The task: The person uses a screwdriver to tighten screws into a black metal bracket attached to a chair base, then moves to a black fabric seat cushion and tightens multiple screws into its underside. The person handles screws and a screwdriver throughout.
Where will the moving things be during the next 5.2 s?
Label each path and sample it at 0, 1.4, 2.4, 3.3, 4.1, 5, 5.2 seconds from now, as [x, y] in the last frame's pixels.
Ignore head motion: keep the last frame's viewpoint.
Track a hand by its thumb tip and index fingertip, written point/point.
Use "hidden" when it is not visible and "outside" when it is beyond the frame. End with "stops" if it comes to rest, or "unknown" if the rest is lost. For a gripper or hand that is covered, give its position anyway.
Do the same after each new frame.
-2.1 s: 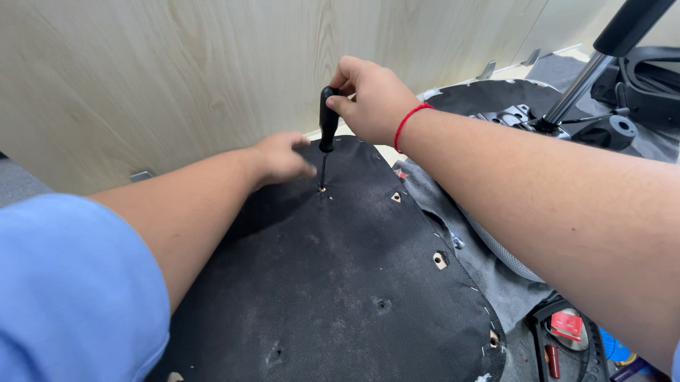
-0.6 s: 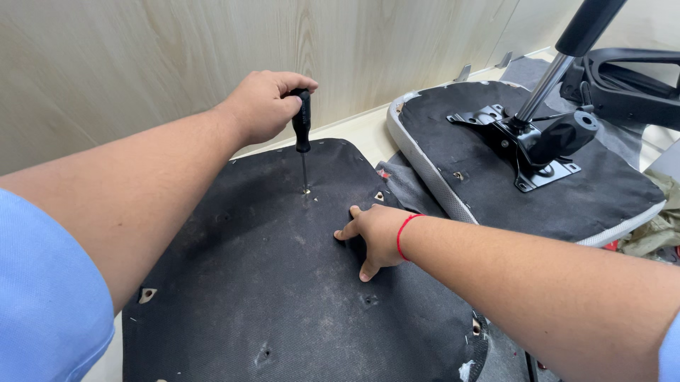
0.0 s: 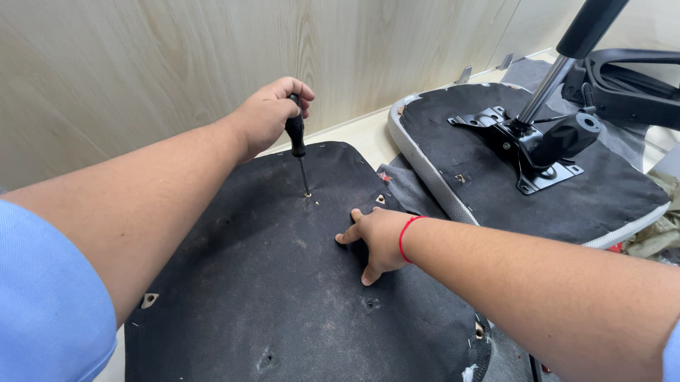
black-handled screwdriver: [297, 141] [298, 139] [313, 146] [305, 149] [309, 147] [303, 146] [299, 146]
left hand: [301, 107]/[314, 100] [299, 112]/[308, 98] [320, 126]/[330, 103] [313, 159]/[316, 130] [291, 196]/[309, 191] [293, 203]/[305, 188] [300, 211]/[303, 187]
right hand: [371, 286]/[337, 239] [380, 281]/[336, 237] [380, 283]/[334, 239] [331, 218]/[331, 172] [302, 129]/[307, 109] [282, 109]/[285, 90] [287, 114]/[299, 93]

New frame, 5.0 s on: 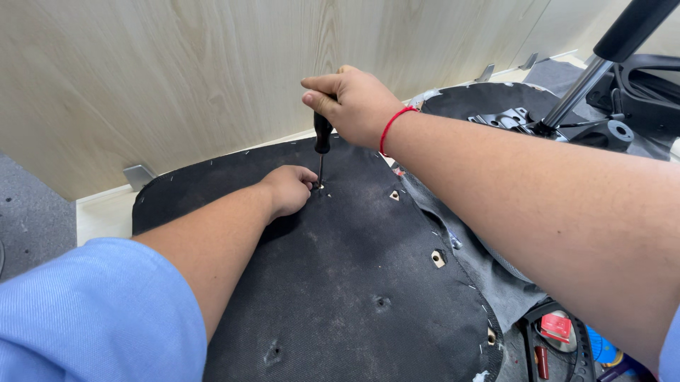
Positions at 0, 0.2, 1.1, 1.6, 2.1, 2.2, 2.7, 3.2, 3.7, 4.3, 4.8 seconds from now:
left hand: [305, 195]/[317, 180] [313, 204]/[315, 179] [307, 221]/[308, 181] [307, 222]/[314, 187] [310, 220]/[310, 178] [310, 221]/[310, 177] [309, 213]/[313, 184] [316, 179]/[313, 179] [316, 179]/[314, 182] [304, 179]/[312, 171] [303, 222]/[304, 180]
right hand: [305, 98]/[307, 77] [310, 104]/[322, 81] [324, 99]/[333, 101] [317, 105]/[312, 93] [310, 103]/[301, 87] [310, 103]/[308, 93] [325, 98]/[322, 83] [323, 98]/[323, 87] [309, 96]/[314, 79] [308, 91]/[306, 75] [318, 90]/[318, 75]

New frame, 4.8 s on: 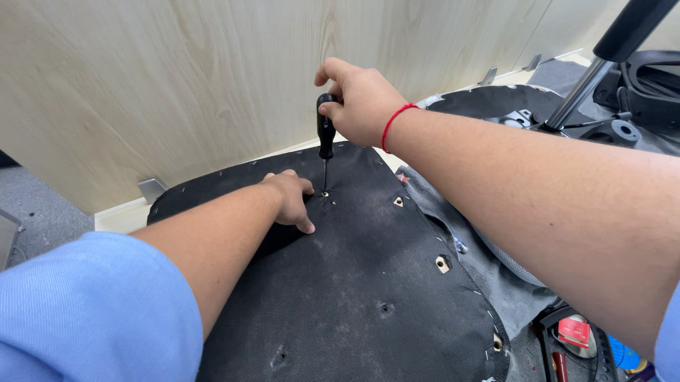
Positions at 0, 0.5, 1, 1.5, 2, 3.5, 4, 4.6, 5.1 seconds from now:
black-handled screwdriver: [326, 143] [335, 144] [326, 145] [322, 146] [318, 149] [322, 134] [363, 196] [356, 166] [343, 144]
small black screw: [325, 193] [324, 195] [325, 197] [324, 196] [324, 197] [320, 195] [320, 249] [322, 215] [321, 193]
left hand: [311, 234]/[311, 192] [311, 237]/[309, 194] [311, 238]/[309, 195] [313, 238]/[311, 194] [313, 237]/[311, 194] [320, 200]/[322, 199] [317, 202]/[316, 198] [318, 198]/[312, 199] [310, 203]/[316, 196]
right hand: [322, 105]/[322, 91] [337, 109]/[337, 94] [320, 111]/[320, 94] [318, 106]/[310, 95] [309, 114]/[296, 101] [318, 94]/[314, 79] [383, 155]/[388, 144] [363, 126]/[377, 134] [341, 109]/[358, 105]

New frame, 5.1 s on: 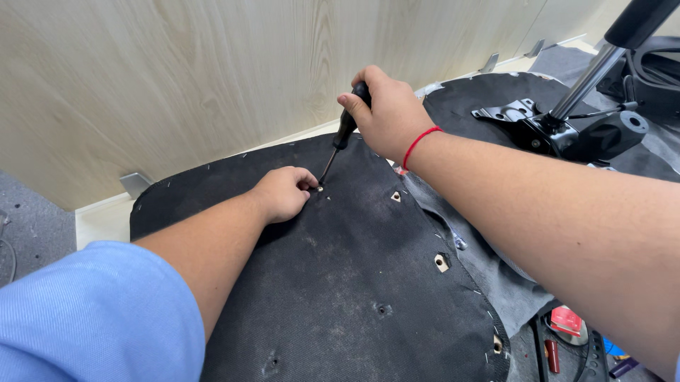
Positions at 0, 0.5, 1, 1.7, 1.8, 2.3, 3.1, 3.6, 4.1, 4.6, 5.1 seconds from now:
black-handled screwdriver: [343, 134] [337, 138] [317, 140] [321, 136] [329, 136] [328, 133] [320, 139] [318, 140] [323, 139] [317, 136] [310, 132]
left hand: [308, 194]/[314, 187] [302, 198]/[314, 190] [308, 202]/[312, 187] [312, 215]/[313, 184] [321, 180]/[311, 151] [326, 103]/[345, 81] [331, 110]/[324, 98] [319, 111]/[335, 101] [333, 120]/[330, 103] [324, 108]/[329, 89] [327, 106]/[317, 83]
right hand: [340, 96]/[358, 92] [334, 103]/[350, 94] [300, 113]/[322, 95] [320, 100]/[314, 89] [330, 99]/[325, 80] [344, 180]/[349, 153] [379, 269]/[347, 225] stops

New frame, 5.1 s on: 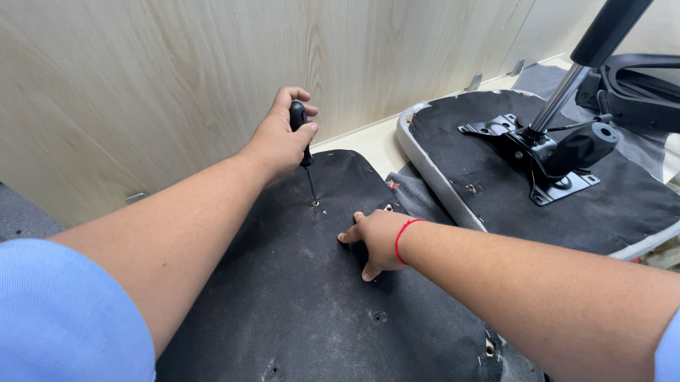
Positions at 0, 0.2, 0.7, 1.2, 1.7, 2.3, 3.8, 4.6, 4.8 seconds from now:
black-handled screwdriver: [304, 151] [307, 155] [312, 157] [316, 154] [302, 154] [305, 155] [310, 156] [320, 156] [314, 155]
left hand: [319, 126]/[310, 105] [322, 132]/[320, 120] [327, 148]/[314, 124] [329, 135]/[329, 115] [329, 129]/[313, 119] [310, 144]/[310, 121] [315, 136]/[323, 114] [328, 139]/[331, 119] [328, 134]/[316, 116]

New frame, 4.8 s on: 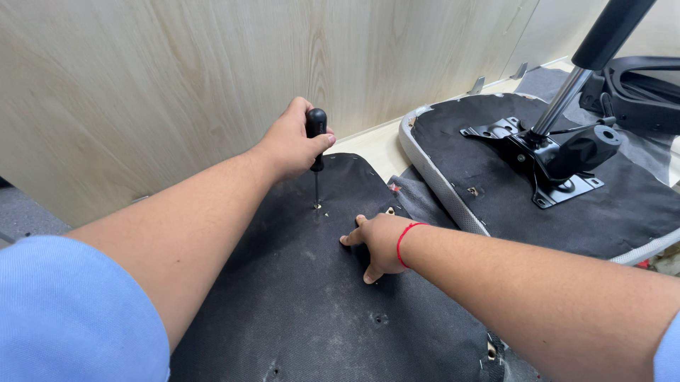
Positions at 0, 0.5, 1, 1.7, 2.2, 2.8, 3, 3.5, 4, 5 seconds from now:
left hand: [330, 137]/[318, 119] [326, 140]/[323, 120] [332, 145]/[329, 121] [312, 145]/[328, 123] [329, 158]/[312, 128] [329, 154]/[330, 134] [331, 152]/[324, 130] [327, 190]/[324, 167] [309, 204]/[316, 201] [308, 207]/[317, 202]
right hand: [373, 284]/[341, 240] [372, 283]/[341, 239] [372, 282]/[341, 238] [372, 281]/[342, 238] [372, 282]/[341, 239] [373, 282]/[342, 239] [355, 254]/[348, 206] [309, 155]/[317, 134] [324, 151]/[328, 120] [311, 153]/[308, 128]

